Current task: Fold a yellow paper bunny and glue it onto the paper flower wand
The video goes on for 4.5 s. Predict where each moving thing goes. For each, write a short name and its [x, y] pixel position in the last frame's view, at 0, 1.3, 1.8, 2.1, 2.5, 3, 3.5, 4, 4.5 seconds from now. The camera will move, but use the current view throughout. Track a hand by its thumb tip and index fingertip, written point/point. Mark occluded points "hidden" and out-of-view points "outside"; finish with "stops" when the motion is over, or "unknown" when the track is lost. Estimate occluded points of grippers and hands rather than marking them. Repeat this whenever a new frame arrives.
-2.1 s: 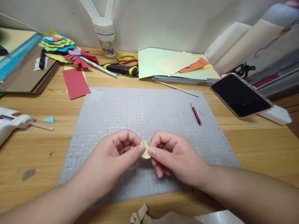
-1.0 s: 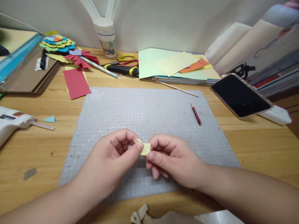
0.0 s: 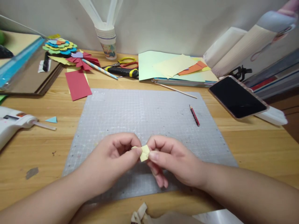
small yellow folded paper bunny: [144, 152] [150, 159] [151, 152] [153, 157] [144, 152] [145, 148] [143, 149] [142, 147] [143, 147]
left hand: [144, 151]/[138, 164] [149, 156]/[142, 168] [140, 151]/[147, 140] [143, 158]/[151, 162] [147, 151]/[139, 156] [149, 146]/[143, 153] [146, 150]/[142, 156] [147, 146]/[138, 151] [147, 144]/[140, 149]
right hand: [144, 158]/[151, 161] [148, 165]/[168, 174] [153, 152]/[160, 163] [155, 158]/[164, 166] [148, 149]/[153, 162] [144, 149]/[151, 160] [144, 154]/[151, 155] [145, 145]/[148, 151] [146, 145]/[149, 148]

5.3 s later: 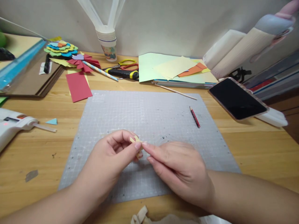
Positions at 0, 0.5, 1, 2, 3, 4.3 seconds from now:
small yellow folded paper bunny: [138, 142] [139, 143] [142, 146] [143, 148] [145, 153] [148, 145]
left hand: [144, 142]/[137, 149] [143, 141]/[135, 149] [146, 145]/[139, 153] [147, 147]/[138, 153] [150, 151]/[144, 155] [147, 146]/[142, 150]
right hand: [152, 161]/[137, 148] [156, 152]/[142, 142] [149, 150]/[142, 151] [150, 142]/[148, 151] [138, 163]/[149, 161] [142, 154]/[149, 154]

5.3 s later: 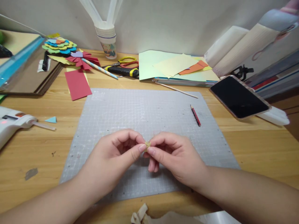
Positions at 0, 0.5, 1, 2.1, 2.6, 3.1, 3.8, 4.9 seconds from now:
small yellow folded paper bunny: [147, 146] [148, 149] [147, 151] [151, 150] [152, 148] [151, 155] [158, 155] [152, 151]
left hand: [148, 145]/[146, 150] [150, 147]/[147, 151] [150, 146]/[147, 153] [150, 151]/[145, 160] [148, 145]/[147, 156] [154, 152]/[148, 162] [143, 153]/[151, 156] [149, 147]/[144, 162]
right hand: [146, 151]/[148, 151] [144, 153]/[148, 154] [143, 154]/[150, 157] [149, 152]/[154, 160] [149, 149]/[157, 154] [145, 159]/[155, 159] [159, 157]/[161, 171] [149, 150]/[158, 153]

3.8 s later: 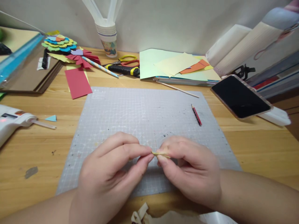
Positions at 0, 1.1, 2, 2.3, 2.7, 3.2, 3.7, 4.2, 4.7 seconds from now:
small yellow folded paper bunny: [159, 154] [153, 150] [153, 160] [153, 150] [151, 148] [152, 147] [147, 140] stops
left hand: [144, 152]/[152, 155] [150, 146]/[145, 161] [157, 156]/[144, 169] [157, 153]/[153, 165] [155, 153]/[151, 163] [155, 151]/[152, 159] [148, 144]/[145, 152] [149, 144]/[147, 150] [151, 147]/[148, 153]
right hand: [161, 157]/[163, 171] [150, 149]/[159, 153] [148, 158]/[156, 160] [150, 147]/[159, 153] [149, 146]/[155, 149] [150, 142]/[156, 145] [150, 147]/[155, 139] [148, 146]/[152, 144] [146, 153]/[155, 146]

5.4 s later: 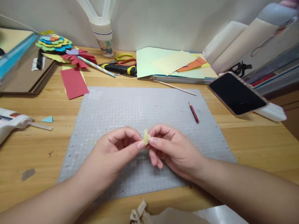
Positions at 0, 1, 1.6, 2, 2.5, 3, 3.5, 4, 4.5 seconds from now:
small yellow folded paper bunny: [146, 138] [153, 172] [148, 153] [149, 142] [150, 146] stops
left hand: [145, 143]/[142, 147] [137, 164]/[160, 171] [149, 155]/[143, 163] [143, 145]/[139, 141] [137, 146]/[145, 148] [139, 145]/[145, 146] [143, 147]/[142, 150] stops
right hand: [147, 139]/[149, 141] [158, 169]/[143, 172] [143, 171]/[156, 160] [143, 152]/[158, 150] [147, 152]/[156, 154] stops

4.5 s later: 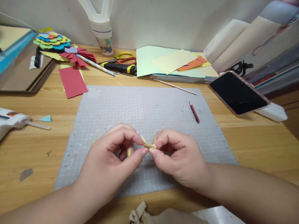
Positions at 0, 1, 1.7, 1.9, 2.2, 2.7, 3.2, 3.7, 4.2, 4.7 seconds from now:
left hand: [143, 145]/[142, 148] [145, 146]/[147, 154] [140, 147]/[146, 149] [140, 147]/[146, 151] [141, 147]/[147, 151] [141, 148]/[146, 154] [140, 141]/[140, 145] [142, 145]/[145, 150] [144, 146]/[146, 153] [143, 139]/[140, 152]
right hand: [148, 151]/[157, 153] [150, 150]/[157, 154] [148, 152]/[157, 152] [147, 151]/[156, 153] [148, 151]/[157, 154] [149, 153]/[155, 155] [142, 152]/[154, 150] [142, 155]/[156, 152] [139, 160]/[155, 156] [142, 153]/[154, 152]

